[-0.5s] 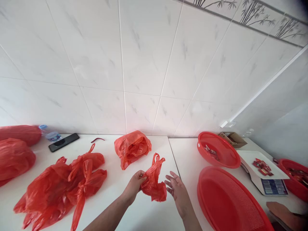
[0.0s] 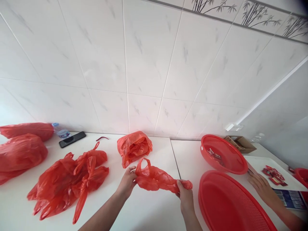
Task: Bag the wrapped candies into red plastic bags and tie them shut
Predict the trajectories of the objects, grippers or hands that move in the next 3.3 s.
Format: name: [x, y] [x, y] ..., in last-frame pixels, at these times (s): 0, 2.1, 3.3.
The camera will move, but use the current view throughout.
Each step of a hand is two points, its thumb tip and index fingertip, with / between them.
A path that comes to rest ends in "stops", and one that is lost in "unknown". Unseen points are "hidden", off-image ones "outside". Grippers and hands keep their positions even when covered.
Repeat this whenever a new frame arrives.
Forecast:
red plastic bag: [156, 179] [156, 198] [166, 191]
left hand: [138, 176]/[136, 169] [145, 190]/[155, 182] [155, 182]/[154, 176]
right hand: [177, 180]/[177, 181] [161, 200]/[160, 190] unknown

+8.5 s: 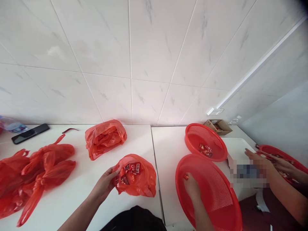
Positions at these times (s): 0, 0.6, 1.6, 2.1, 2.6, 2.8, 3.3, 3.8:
red plastic bag: [137, 176] [137, 177] [136, 170] [132, 169] [124, 175] [125, 175] [127, 185] [127, 183]
handful of wrapped candies: [130, 173] [130, 173] [132, 167] [128, 168] [130, 173] [131, 174] [133, 184] [133, 182]
left hand: [121, 170]/[121, 167] [124, 173]/[122, 168] [123, 159]/[122, 151] [109, 162]/[110, 150] [99, 167]/[102, 155] [99, 167]/[103, 155] [124, 167]/[131, 155] [120, 162]/[132, 152]

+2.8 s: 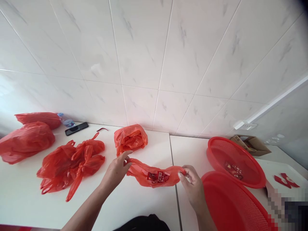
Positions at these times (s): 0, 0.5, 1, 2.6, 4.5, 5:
red plastic bag: [154, 176] [159, 185] [158, 183] [159, 185] [74, 160] [74, 160]
handful of wrapped candies: [157, 176] [161, 186] [161, 185] hidden hidden hidden
left hand: [131, 164]/[134, 154] [154, 168]/[160, 158] [151, 163]/[162, 155] [156, 171]/[156, 172] [109, 159]/[112, 151] [143, 167]/[146, 160]
right hand: [180, 172]/[179, 174] [175, 163]/[169, 171] [170, 163]/[168, 170] [164, 172]/[160, 168] unknown

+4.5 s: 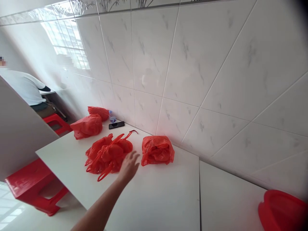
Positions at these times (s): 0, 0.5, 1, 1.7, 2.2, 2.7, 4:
red plastic bag: hidden hidden hidden [189, 216] [186, 209] [185, 212] [177, 210]
bundle of spare red plastic bags: [157, 150] [157, 155] [163, 163] [168, 156] stops
left hand: [137, 162]/[140, 155] [166, 186]/[171, 180] [162, 175]/[170, 168] [184, 198]/[183, 185] [174, 189]/[174, 188] [173, 203]/[171, 195] [162, 189]/[161, 193]

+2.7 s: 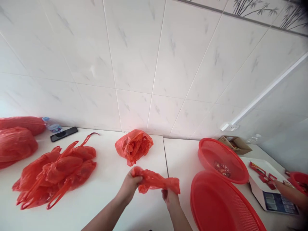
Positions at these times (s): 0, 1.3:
left hand: [142, 179]/[140, 174] [134, 175]/[134, 178]
right hand: [165, 181]/[166, 183] [168, 175]/[168, 174]

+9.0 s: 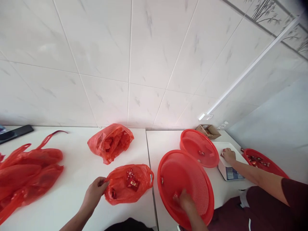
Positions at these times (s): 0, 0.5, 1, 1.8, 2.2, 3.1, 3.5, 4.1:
red plastic bag: [128, 184] [132, 183] [130, 185] [128, 184] [129, 174] [129, 188] [129, 175] [127, 184]
handful of wrapped candies: [132, 181] [132, 181] [132, 181] [127, 183] [127, 175] [128, 181] hidden hidden
left hand: [111, 180]/[109, 183] [110, 182]/[109, 184] [108, 184]/[109, 182] [109, 178]/[108, 175] [107, 164]/[106, 160] [98, 206]/[97, 177] [111, 175]/[115, 176] [112, 172]/[117, 175]

